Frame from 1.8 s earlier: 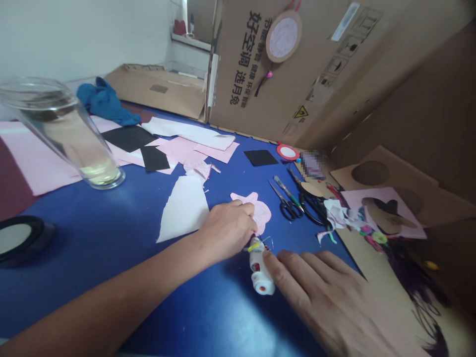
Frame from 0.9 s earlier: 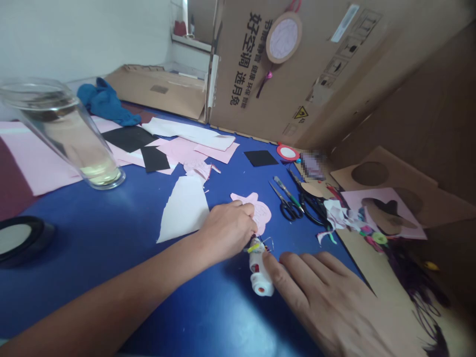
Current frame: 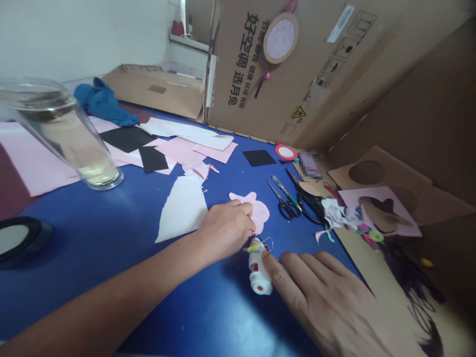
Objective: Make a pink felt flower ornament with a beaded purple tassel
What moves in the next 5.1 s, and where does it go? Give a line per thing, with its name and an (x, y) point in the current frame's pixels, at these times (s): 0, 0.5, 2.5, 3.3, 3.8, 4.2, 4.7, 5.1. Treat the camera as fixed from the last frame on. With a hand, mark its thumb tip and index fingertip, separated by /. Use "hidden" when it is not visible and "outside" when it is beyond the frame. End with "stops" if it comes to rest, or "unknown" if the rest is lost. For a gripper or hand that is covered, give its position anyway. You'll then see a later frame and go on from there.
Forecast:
white hot glue gun: (258, 269) (258, 269) outside (210, 343) (134, 279) (95, 245) stops
left hand: (250, 228)/(247, 238) (249, 229)/(247, 240) (243, 233)/(252, 233) (238, 220)/(253, 220) (242, 220)/(253, 218) (237, 228)/(251, 231) (238, 238)/(254, 232) (236, 238)/(251, 232)
right hand: (295, 280)/(264, 261) (297, 279)/(264, 259) outside/(283, 346) outside/(201, 333) (91, 265)/(89, 252) (137, 350)/(136, 344) (280, 232)/(258, 229) (277, 234)/(255, 228)

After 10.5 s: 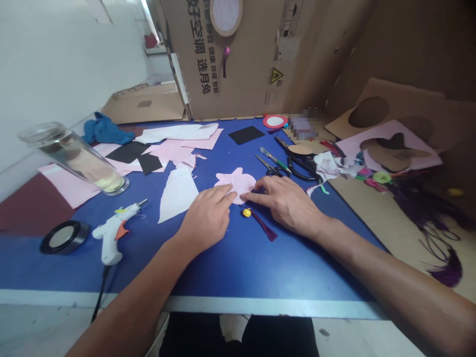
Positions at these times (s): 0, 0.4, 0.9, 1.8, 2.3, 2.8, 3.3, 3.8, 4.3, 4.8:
left hand: (225, 208)/(237, 195) (216, 200)/(229, 188) (228, 206)/(236, 197) (209, 196)/(225, 191) (214, 204)/(231, 200) (219, 205)/(235, 203) (222, 206)/(239, 203) (224, 207)/(240, 201) stops
right hand: (263, 197)/(243, 198) (273, 184)/(253, 182) (262, 192)/(245, 192) (270, 184)/(252, 184) (266, 185)/(250, 185) (260, 193)/(242, 195) stops

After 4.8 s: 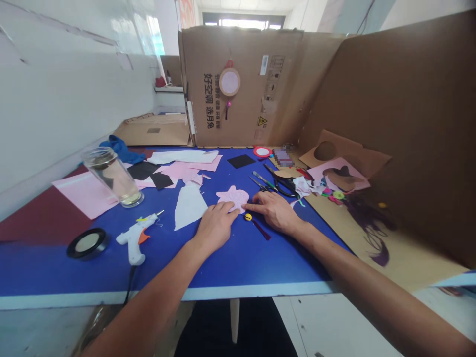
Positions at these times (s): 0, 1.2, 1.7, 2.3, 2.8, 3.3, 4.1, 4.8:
left hand: (228, 217)/(239, 211) (225, 217)/(239, 210) (224, 216)/(236, 206) (224, 216)/(235, 209) (214, 231)/(221, 220) (218, 233)/(222, 219) (222, 213)/(224, 204) (143, 237)/(129, 247)
right hand: (257, 206)/(242, 206) (263, 202)/(247, 198) (261, 202)/(245, 200) (264, 201)/(249, 198) (266, 203)/(252, 199) (262, 204)/(250, 200) (265, 201)/(253, 198) (266, 201)/(254, 197)

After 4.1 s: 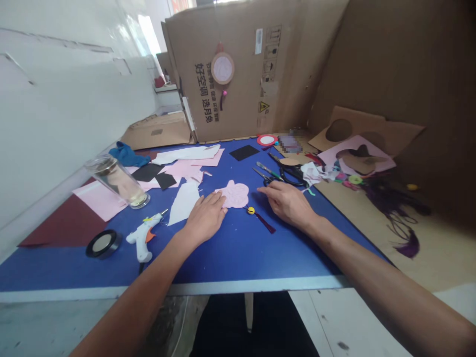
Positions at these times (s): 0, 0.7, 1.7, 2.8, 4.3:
white hot glue gun: (141, 235) (142, 235) (143, 231) (258, 227) (270, 233)
left hand: (224, 208)/(226, 199) (148, 237)/(137, 247) (145, 239)/(129, 239) (255, 235)/(252, 250) (233, 208)/(234, 209)
right hand: (269, 193)/(257, 190) (269, 193)/(257, 189) (272, 188)/(261, 185) (253, 239)/(251, 256) (263, 239)/(263, 229)

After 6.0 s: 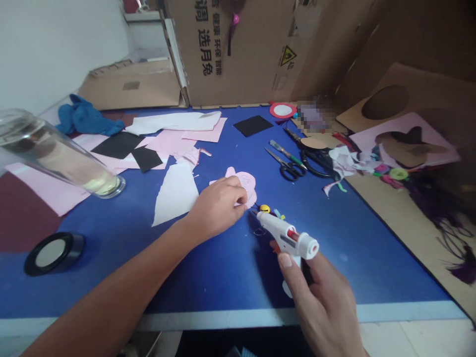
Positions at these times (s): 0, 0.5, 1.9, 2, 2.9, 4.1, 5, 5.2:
white hot glue gun: (287, 240) (282, 237) (276, 226) (276, 225) (273, 226) stops
right hand: (282, 255)/(275, 235) (276, 251)/(269, 233) (265, 240)/(266, 237) (265, 240)/(266, 240) (264, 241)/(265, 242) (267, 243)/(267, 238) (266, 243)/(265, 237) (265, 243)/(263, 233)

